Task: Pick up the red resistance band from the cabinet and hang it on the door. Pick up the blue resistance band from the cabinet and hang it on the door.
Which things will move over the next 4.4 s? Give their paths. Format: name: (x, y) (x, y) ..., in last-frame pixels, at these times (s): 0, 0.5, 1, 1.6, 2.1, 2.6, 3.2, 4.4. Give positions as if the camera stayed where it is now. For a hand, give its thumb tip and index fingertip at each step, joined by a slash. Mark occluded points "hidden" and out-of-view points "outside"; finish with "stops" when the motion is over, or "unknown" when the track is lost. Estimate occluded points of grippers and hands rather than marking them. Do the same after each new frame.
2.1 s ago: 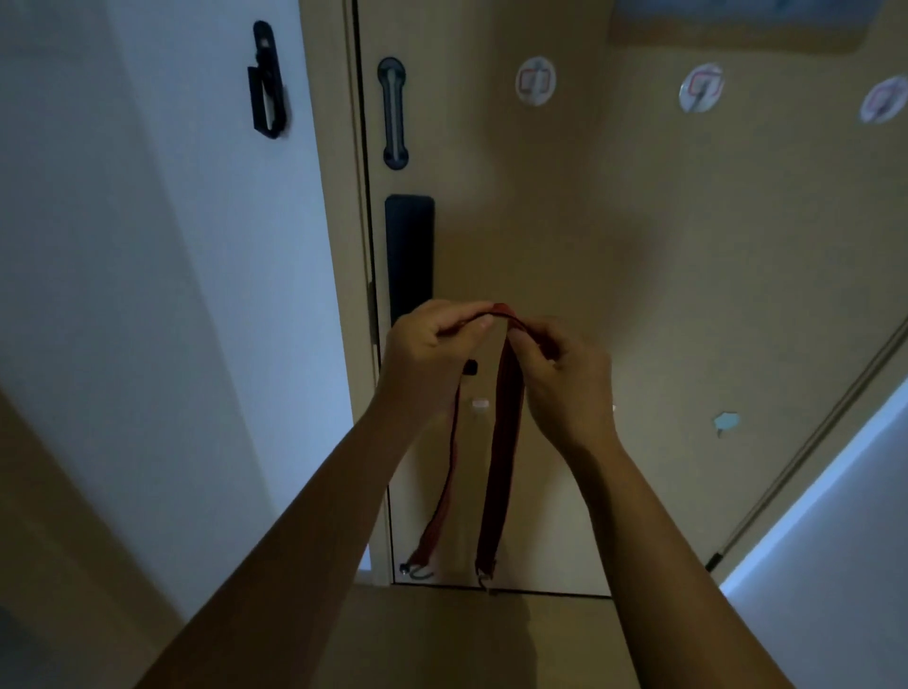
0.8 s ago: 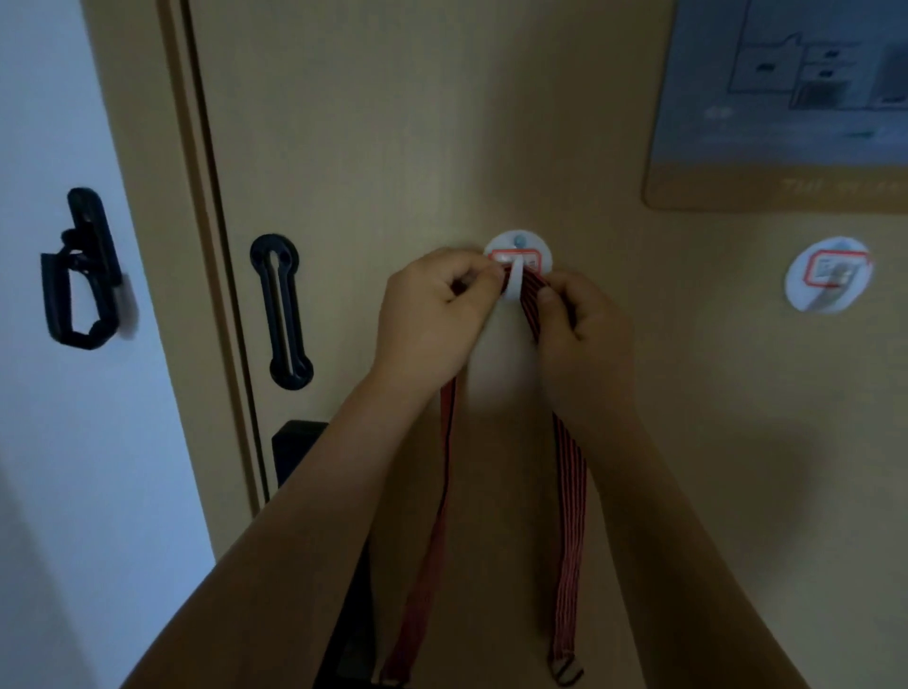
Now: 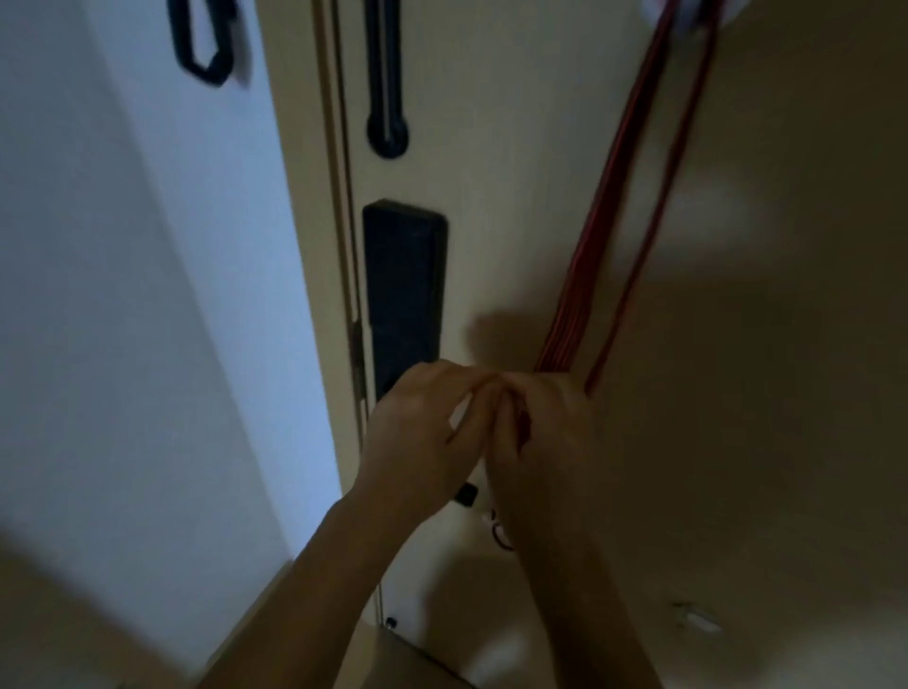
left hand: (489, 391)/(492, 382) (135, 641)/(141, 591) unknown
right hand: (504, 387)/(490, 378) (194, 614)/(198, 585) unknown

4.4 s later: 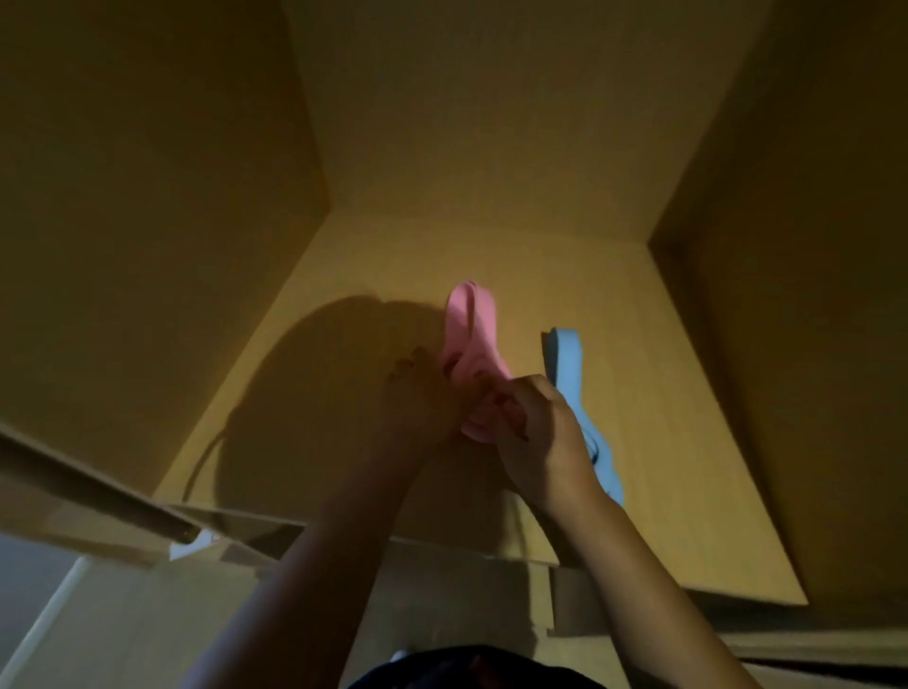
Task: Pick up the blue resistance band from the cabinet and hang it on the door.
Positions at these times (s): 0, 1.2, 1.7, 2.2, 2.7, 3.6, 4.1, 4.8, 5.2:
blue resistance band: (575, 398) (598, 438) outside hidden hidden hidden hidden hidden hidden
blue resistance band: (579, 412) (591, 444) (781, 601) outside hidden hidden hidden hidden hidden
left hand: (492, 372)/(439, 365) (569, 418)/(567, 428) outside unknown
right hand: (486, 402)/(483, 411) (562, 474)/(593, 414) outside unknown

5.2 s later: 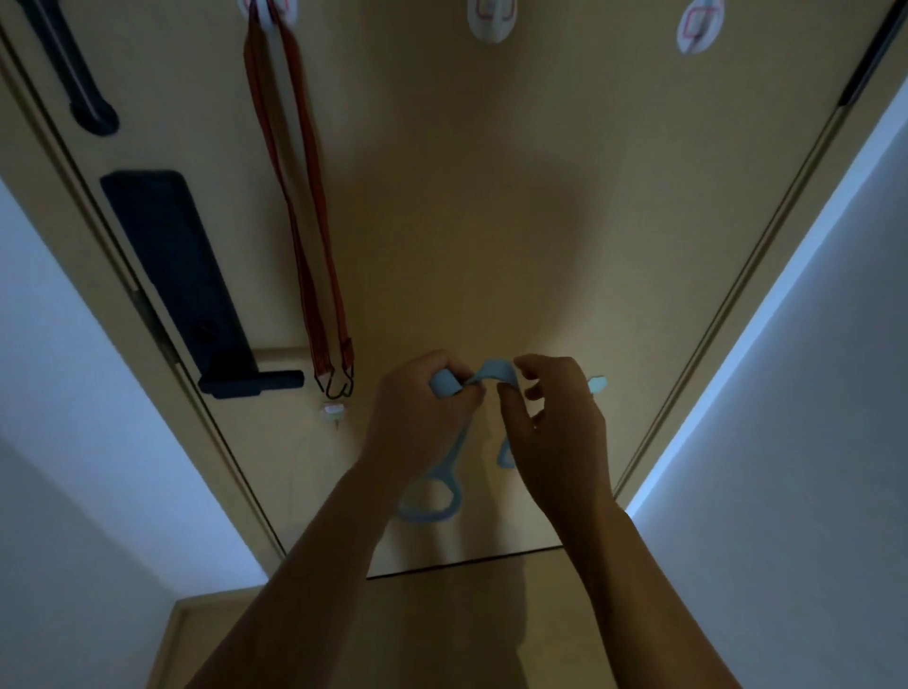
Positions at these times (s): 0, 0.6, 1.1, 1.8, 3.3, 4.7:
blue resistance band: (495, 371) (490, 126) outside (506, 34) (509, 83) (509, 83)
blue resistance band: (444, 384) (447, 144) outside (458, 85) (662, 169) (699, 68)
left hand: (486, 379)/(476, 390) (483, 130)/(485, 125) outside (487, 60)/(481, 47) (647, 131)/(673, 118) (689, 70)/(696, 54)
right hand: (505, 382)/(509, 362) (513, 136)/(506, 118) outside (511, 67)/(507, 66) (673, 133)/(660, 127) (703, 83)/(686, 84)

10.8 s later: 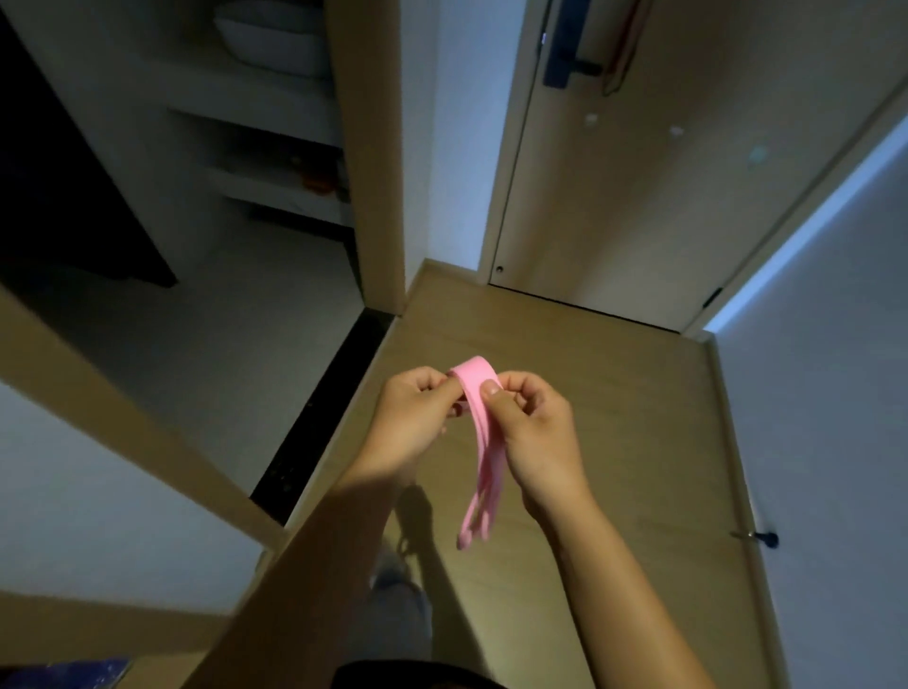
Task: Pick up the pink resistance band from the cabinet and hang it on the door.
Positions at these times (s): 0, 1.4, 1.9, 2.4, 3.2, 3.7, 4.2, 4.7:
pink resistance band: (482, 405) (597, 128) (606, 124) (592, 130) (585, 146) (581, 153) stops
pink resistance band: (488, 419) (607, 121) (611, 125) (599, 146) (592, 156) (598, 140) (655, 125) (676, 132)
left hand: (468, 375)/(462, 398) (604, 125)/(604, 118) (602, 113)/(599, 118) (586, 118)/(587, 121) (587, 129)/(584, 138) (596, 144)/(597, 143) (647, 128)/(645, 132) (669, 127)/(669, 132)
right hand: (483, 382)/(478, 388) (607, 120)/(605, 126) (618, 124)/(614, 131) (601, 124)/(597, 131) (596, 136)/(591, 143) (597, 141)/(603, 140) (656, 128)/(659, 134) (680, 138)/(677, 146)

